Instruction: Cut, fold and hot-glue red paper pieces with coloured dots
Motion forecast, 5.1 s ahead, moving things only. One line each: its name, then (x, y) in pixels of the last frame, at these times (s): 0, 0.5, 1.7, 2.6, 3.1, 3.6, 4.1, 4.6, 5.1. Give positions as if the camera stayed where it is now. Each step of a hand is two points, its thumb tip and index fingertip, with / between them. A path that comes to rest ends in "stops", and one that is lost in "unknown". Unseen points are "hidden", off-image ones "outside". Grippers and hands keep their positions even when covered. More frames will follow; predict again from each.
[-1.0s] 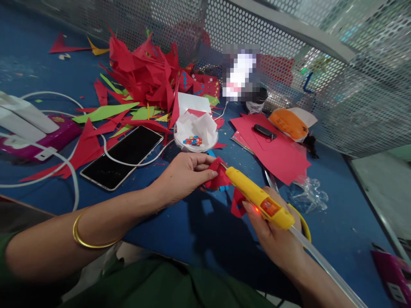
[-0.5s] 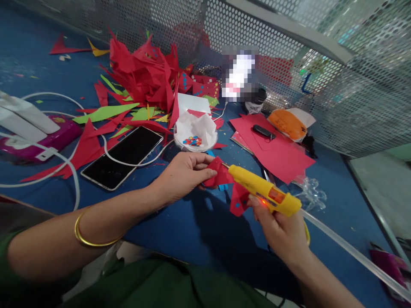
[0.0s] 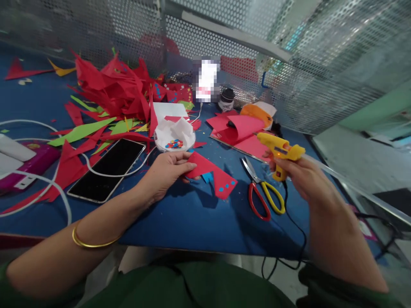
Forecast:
yellow hot glue gun: (280, 150) (283, 162) hidden hidden (281, 164) stops
red paper cutout with blue dots: (211, 173) (213, 174) (214, 186) (212, 182) (214, 178) (208, 180) (210, 178) (205, 179) (216, 197)
small blue paper dot: hidden hidden hidden (179, 128) (208, 153) (209, 172) (213, 171) (207, 174) (207, 181)
left hand: (203, 165)/(200, 161) (204, 167)/(201, 163) (201, 181)/(211, 175) (198, 174)/(206, 169) (201, 171)/(206, 167) (205, 176)/(207, 168) (205, 177)/(205, 176) (205, 176)/(205, 177) (204, 180)/(204, 184)
right hand: (274, 157)/(269, 158) (289, 168)/(280, 162) (179, 142)/(177, 146) (183, 127)/(181, 131) (210, 155)/(210, 157) (211, 172)/(210, 174) (216, 171)/(214, 175) (213, 174)/(209, 179) (217, 170)/(211, 161)

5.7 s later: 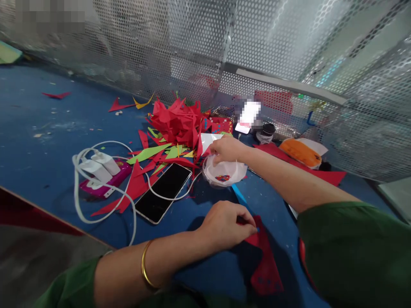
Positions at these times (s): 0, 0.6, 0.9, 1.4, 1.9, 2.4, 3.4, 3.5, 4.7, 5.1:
red paper cutout with blue dots: (265, 252) (265, 253) (265, 252) (267, 249) (279, 237) (262, 220) (265, 233) (265, 234) (258, 226) (260, 225)
small blue paper dot: (258, 230) (258, 231) (259, 231) (258, 223) (262, 214) (261, 212) (263, 217) (262, 217) (258, 213) (258, 210)
left hand: (255, 230)/(256, 232) (254, 230)/(257, 234) (254, 230)/(256, 234) (255, 224)/(255, 226) (263, 215)/(257, 216) (263, 214)/(257, 216) (261, 213)/(250, 202) (263, 215)/(252, 202) (263, 220)/(257, 215) (263, 214)/(256, 212)
right hand: (213, 163)/(213, 156) (211, 154)/(213, 156) (210, 154)/(211, 154) (238, 139)/(233, 140) (288, 208)/(287, 210) (265, 213)/(267, 217) (268, 218)/(268, 222) (267, 218)/(267, 222) (263, 213)/(263, 219) (266, 212)/(267, 208)

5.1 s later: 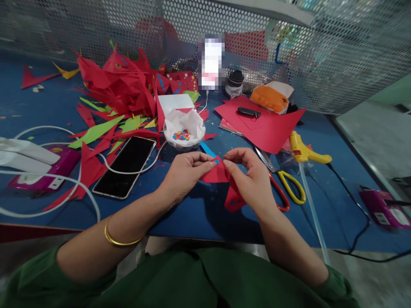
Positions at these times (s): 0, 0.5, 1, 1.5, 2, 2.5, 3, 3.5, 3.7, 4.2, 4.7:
red paper cutout with blue dots: (221, 175) (217, 177) (218, 178) (220, 177) (218, 178) (238, 164) (262, 149) (255, 148) (261, 145) (264, 152) (228, 169)
small blue paper dot: (218, 162) (217, 163) (217, 164) (216, 165) (214, 167) (234, 149) (265, 134) (258, 132) (266, 128) (263, 138) (220, 160)
left hand: (221, 163)/(217, 164) (222, 162)/(215, 169) (221, 163)/(214, 172) (223, 161)/(214, 172) (221, 160)/(215, 168) (224, 158)/(219, 163) (197, 148)/(193, 155) (242, 201)/(239, 180) (233, 182)/(226, 197) (211, 153)/(212, 158) (224, 168)/(223, 169)
right hand: (226, 162)/(227, 158) (225, 167)/(222, 160) (226, 168)/(221, 161) (228, 166)/(223, 159) (227, 168)/(221, 161) (245, 154)/(244, 148) (273, 142)/(277, 136) (265, 141)/(269, 136) (275, 137)/(280, 132) (279, 143)/(282, 132) (234, 160)/(231, 151)

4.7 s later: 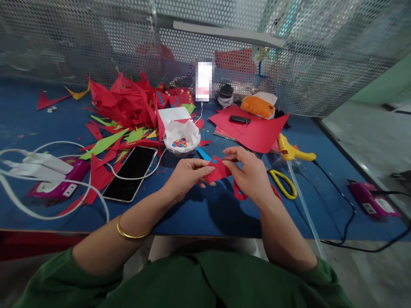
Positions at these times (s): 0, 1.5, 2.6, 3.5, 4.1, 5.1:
yellow hot glue gun: (291, 151) (286, 140) (238, 176) stops
red paper cutout with blue dots: (222, 169) (221, 159) (219, 156) stops
small blue paper dot: (215, 162) (203, 152) stops
left hand: (218, 168)/(218, 170) (207, 157)/(204, 160) (209, 162)/(209, 160) stops
right hand: (227, 161)/(224, 153) (272, 147)/(265, 146) (227, 181)/(230, 180) (229, 181)/(235, 184) (229, 180)/(238, 186) (229, 180)/(240, 187)

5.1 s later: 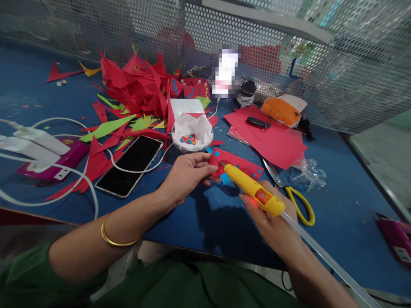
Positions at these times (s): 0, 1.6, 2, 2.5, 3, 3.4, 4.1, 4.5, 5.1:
yellow hot glue gun: (256, 192) (329, 161) (310, 163) (313, 164) stops
red paper cutout with blue dots: (234, 162) (238, 168) (239, 170) (237, 175) (242, 186) (243, 188) (240, 174) (232, 174) (229, 171)
small blue paper dot: (217, 154) (218, 155) (218, 157) (219, 162) (225, 171) (227, 174) (222, 160) (225, 164) (227, 161)
small blue paper dot: hidden hidden hidden hidden hidden hidden (248, 144) (237, 176) (234, 172)
left hand: (222, 167)/(222, 162) (222, 169)/(220, 166) (222, 170)/(220, 167) (220, 175)/(223, 173) (224, 184)/(224, 183) (225, 186)/(229, 185) (222, 174)/(225, 173) (226, 177)/(227, 176) (225, 176)/(215, 168)
right hand: (243, 194)/(254, 204) (318, 172)/(320, 165) (315, 173)/(304, 166) (270, 129)/(263, 124) (183, 137)/(180, 141) (181, 140)/(184, 144) (250, 140)/(246, 145) (240, 174)/(238, 178) (236, 169)/(235, 175)

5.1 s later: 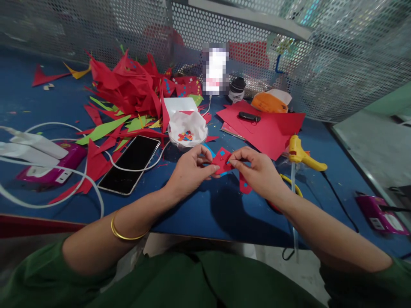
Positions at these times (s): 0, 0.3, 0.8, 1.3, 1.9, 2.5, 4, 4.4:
red paper cutout with blue dots: (225, 163) (224, 159) (223, 155) (218, 154) (220, 153) (217, 152) (223, 158) (228, 161)
small blue paper dot: (222, 153) (221, 153) (216, 149) (213, 149) (213, 148) (211, 147) (219, 151) (218, 151)
small blue paper dot: (229, 163) (227, 161) (229, 158) (220, 162) hidden hidden (219, 157) (228, 155)
left hand: (221, 167)/(211, 161) (222, 170)/(223, 168) (223, 166)/(222, 163) (222, 163)/(218, 163) (221, 161)/(217, 162) (222, 158)/(217, 159) (221, 165)/(221, 166) (222, 165)/(221, 165)
right hand: (231, 160)/(230, 166) (230, 158)/(229, 163) (232, 154)/(230, 159) (223, 159)/(221, 163) (224, 159)/(224, 161) (221, 155)/(220, 159) (223, 157)/(223, 161) (230, 152)/(230, 157)

